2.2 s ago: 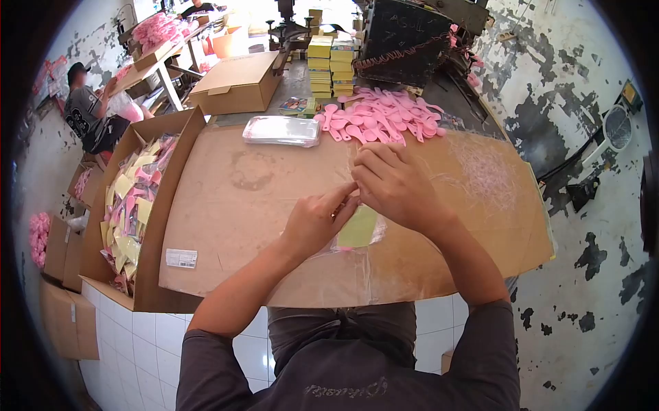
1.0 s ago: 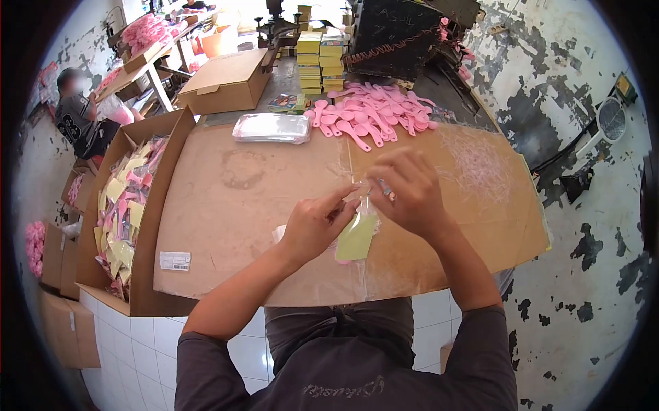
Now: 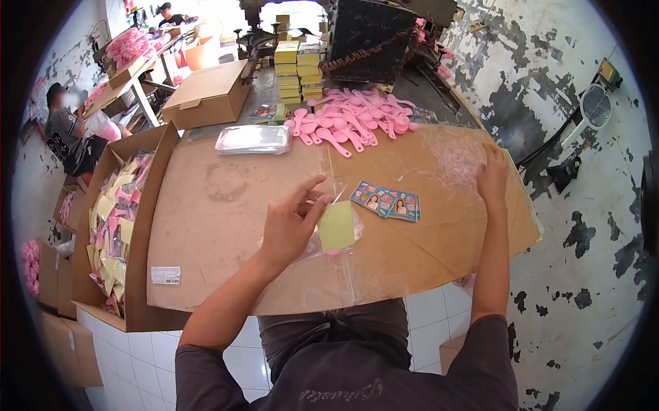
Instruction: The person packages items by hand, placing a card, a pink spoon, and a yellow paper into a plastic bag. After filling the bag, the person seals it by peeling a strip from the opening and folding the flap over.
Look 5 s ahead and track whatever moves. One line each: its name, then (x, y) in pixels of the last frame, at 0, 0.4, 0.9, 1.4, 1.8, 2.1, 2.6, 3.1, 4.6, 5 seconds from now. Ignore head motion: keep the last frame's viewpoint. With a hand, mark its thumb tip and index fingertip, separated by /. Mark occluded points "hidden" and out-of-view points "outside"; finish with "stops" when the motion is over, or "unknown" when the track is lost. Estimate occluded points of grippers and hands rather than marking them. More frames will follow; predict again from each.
clear bag with card and pink spoon: (336, 225) (332, 220) (338, 216) (342, 220) (341, 213) (321, 218) hidden hidden hidden hidden
clear plastic bag: hidden hidden hidden (326, 238) (326, 238) (326, 238) (326, 238) (331, 225) stops
blue picture card with yellow back: (371, 198) hidden hidden hidden hidden hidden (373, 194) (360, 210) (357, 191) (355, 200)
left hand: (324, 199)/(323, 178) (315, 190)/(316, 172) (322, 195)/(327, 189) (320, 197)/(328, 195) (321, 197)/(326, 186) (302, 219)/(304, 211) (300, 219)/(296, 202) (319, 215)/(315, 209) (326, 206)/(329, 209) (326, 209)/(328, 209)
right hand: (483, 159)/(485, 142) (338, 207)/(331, 191) (352, 192)/(344, 188) (356, 199)/(349, 196) (353, 212)/(342, 189) (362, 205)/(356, 187) (383, 198)/(384, 185) (370, 204)/(367, 201) (364, 186)/(358, 179) (364, 193)/(358, 182)

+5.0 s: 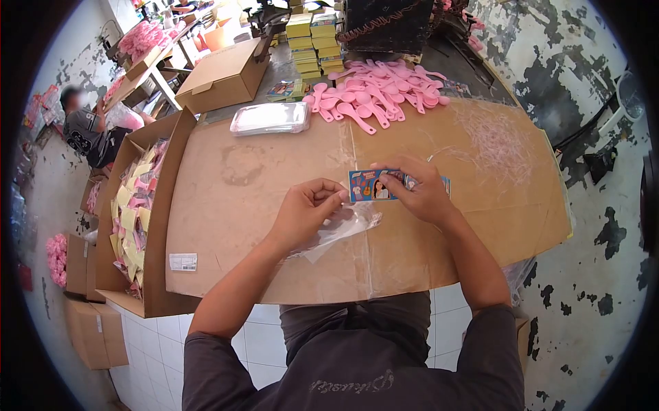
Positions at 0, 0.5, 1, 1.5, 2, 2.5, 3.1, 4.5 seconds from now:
clear plastic bag: (336, 221) (338, 218) (349, 220) (339, 223) (373, 186) (330, 204) (305, 218) (312, 242)
blue picture card with yellow back: (375, 185) (374, 196) (364, 204) (347, 206) (344, 197) (341, 189) (323, 208) (328, 240)
pink plastic spoon: hidden hidden hidden hidden hidden hidden (380, 114) (327, 233)
left hand: (343, 195)/(347, 193) (346, 198)/(350, 197) (350, 205)/(350, 201) (360, 186)/(357, 181) (393, 166)/(390, 160) (349, 166)/(349, 156) (325, 176)/(331, 172) (350, 204)/(358, 196)
right hand: (386, 176)/(380, 164) (380, 189)/(373, 179) (368, 195)/(364, 182) (370, 183)/(370, 180) (282, 348)/(243, 316) (364, 240)/(362, 210) (382, 118)/(382, 108) (364, 199)/(354, 199)

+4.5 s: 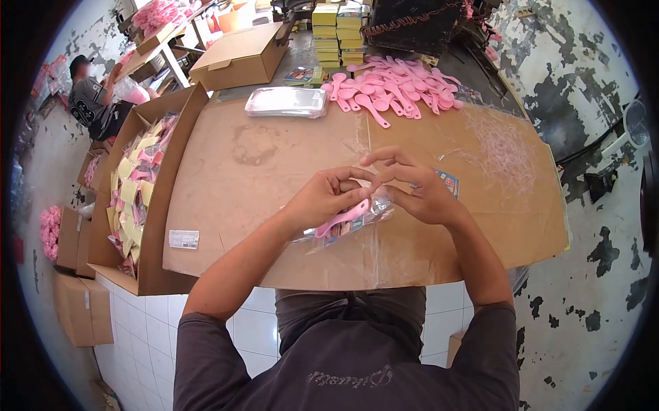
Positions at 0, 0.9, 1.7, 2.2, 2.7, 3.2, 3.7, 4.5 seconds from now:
clear plastic bag: (343, 221) (372, 218) (361, 219) (358, 219) (366, 204) (376, 190) (376, 199) (376, 203)
blue picture card with yellow back: (343, 225) (373, 219) (361, 221) (358, 222) (366, 206) (376, 191) (376, 200) (376, 204)
pink plastic spoon: (343, 218) (362, 242) (347, 244) (345, 246) (366, 232) (376, 218) (378, 225) (375, 229)
left hand: (367, 191)/(374, 185) (384, 188)/(388, 171) (375, 188)/(376, 165) (372, 192)/(373, 168) (362, 173)/(367, 160) (361, 169)/(365, 161) (363, 176)/(367, 171) (357, 183)/(363, 174)
right hand: (385, 187)/(375, 186) (399, 163)/(404, 153) (410, 173)/(413, 162) (422, 154)/(423, 154) (464, 151)/(466, 135) (379, 182)/(374, 153) (388, 175)/(381, 169) (396, 176)/(387, 174)

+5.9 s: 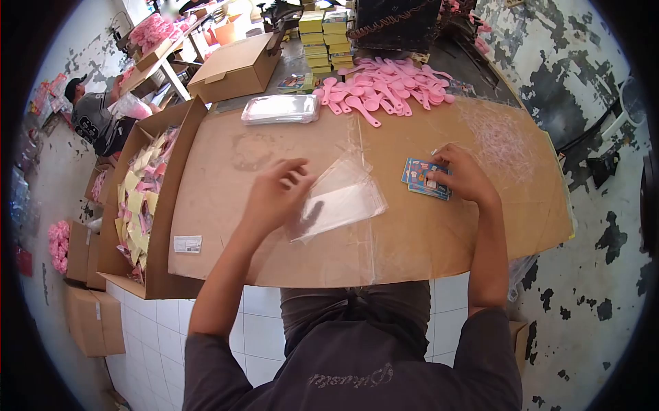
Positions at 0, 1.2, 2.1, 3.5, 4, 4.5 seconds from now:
clear plastic bag: (338, 195) (337, 199) (343, 188) (329, 196) (332, 193) (334, 182)
blue picture card with yellow back: (428, 178) (385, 168) (354, 170) (329, 187) (331, 183) (332, 168)
left hand: (311, 179)/(308, 165) (352, 179)/(354, 168) (347, 174)/(344, 144) (339, 169)/(342, 159) (341, 169)/(344, 157) (335, 157)/(339, 153)
right hand: (432, 178)/(434, 163) (390, 164)/(388, 152) (366, 160)/(361, 147) (362, 132)/(369, 104) (376, 160)/(384, 149) (385, 142)/(384, 134)

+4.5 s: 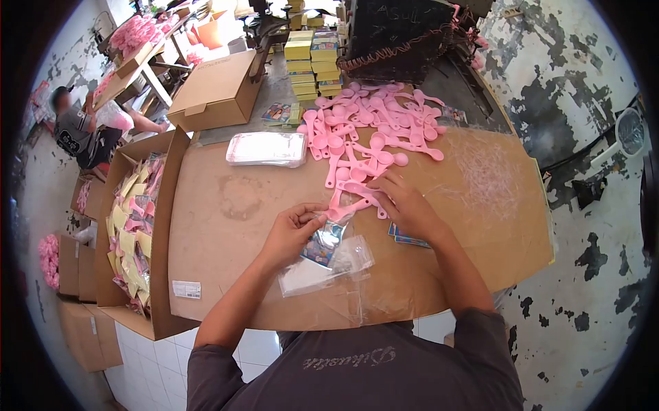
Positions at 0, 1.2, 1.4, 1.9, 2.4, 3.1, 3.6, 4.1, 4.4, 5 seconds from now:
clear plastic bag: (324, 245) (337, 242) (336, 244) (333, 252) (354, 211) (345, 250) (341, 234) (345, 232) (349, 228) (353, 229)
blue picture card with yellow back: (324, 244) (334, 244) (336, 245) (334, 256) (359, 211) (347, 252) (341, 237) (345, 233) (349, 229) (353, 230)
pink plastic spoon: (362, 191) (357, 214) (354, 214) (332, 251) (344, 216) (331, 270) (330, 257) (330, 244) (330, 236) (332, 235)
left hand: (325, 217)/(329, 209) (344, 226)/(346, 212) (342, 222)/(346, 211) (346, 229)/(353, 216) (361, 226)/(363, 187) (352, 231)/(351, 206) (342, 207)/(347, 201) (338, 204)/(342, 202) (342, 213)/(344, 207) (337, 212)/(342, 205)
right hand: (374, 202)/(373, 193) (358, 203)/(357, 180) (362, 199)/(358, 181) (355, 226)/(344, 217) (376, 200)/(374, 195) (359, 210)/(359, 201) (484, 180)/(483, 165) (355, 219)/(352, 210) (363, 209)/(357, 204) (367, 211)/(362, 205)

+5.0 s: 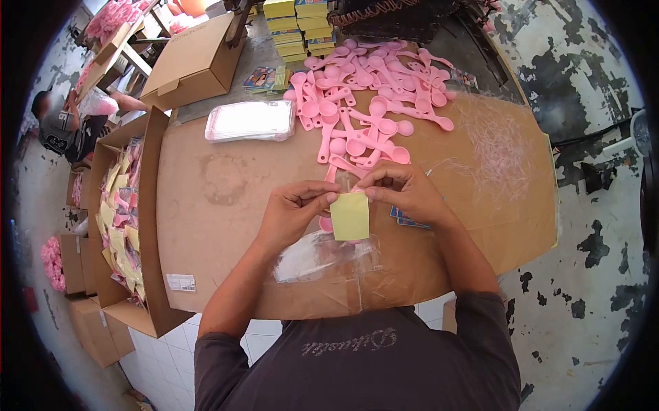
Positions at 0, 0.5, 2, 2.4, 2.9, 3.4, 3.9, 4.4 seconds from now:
clear plastic bag: (323, 257) (323, 257) (338, 249) (328, 239) (328, 240) (329, 239) (335, 236) (324, 238)
blue picture card with yellow back: (414, 216) (414, 216) (422, 215) (392, 210) (371, 197) (366, 207) (338, 226) (315, 248)
left hand: (331, 196)/(338, 187) (329, 201)/(336, 191) (344, 251)/(345, 238) (335, 219)/(335, 205) (339, 220)/(343, 209) (339, 218)/(344, 216) (337, 222)/(344, 211) (326, 214)/(330, 199)
right hand: (367, 194)/(361, 187) (372, 197)/(364, 191) (433, 205)/(434, 188) (403, 199)/(396, 186) (392, 191)/(385, 177) (386, 197)/(375, 185) (364, 215)/(354, 196) (362, 210)/(351, 196)

